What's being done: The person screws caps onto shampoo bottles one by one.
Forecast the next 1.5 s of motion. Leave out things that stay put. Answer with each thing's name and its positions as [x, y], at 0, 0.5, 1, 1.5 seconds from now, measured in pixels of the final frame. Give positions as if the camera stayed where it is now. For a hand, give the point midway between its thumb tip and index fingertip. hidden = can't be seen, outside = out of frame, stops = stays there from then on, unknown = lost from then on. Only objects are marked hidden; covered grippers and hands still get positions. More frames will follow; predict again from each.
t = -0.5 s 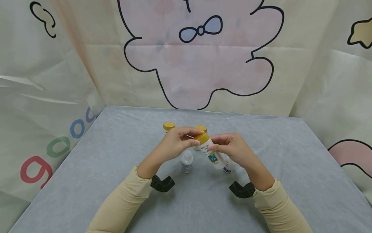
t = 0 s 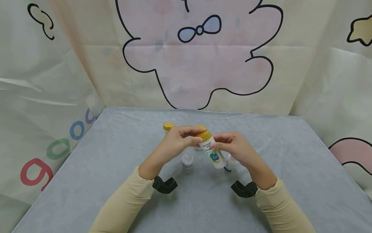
white shampoo bottle with yellow cap: [212, 150] [219, 134] [229, 132] [228, 137]
left hand: [207, 135] [219, 122] [233, 123] [234, 128]
right hand: [212, 142] [222, 128] [234, 126] [235, 131]

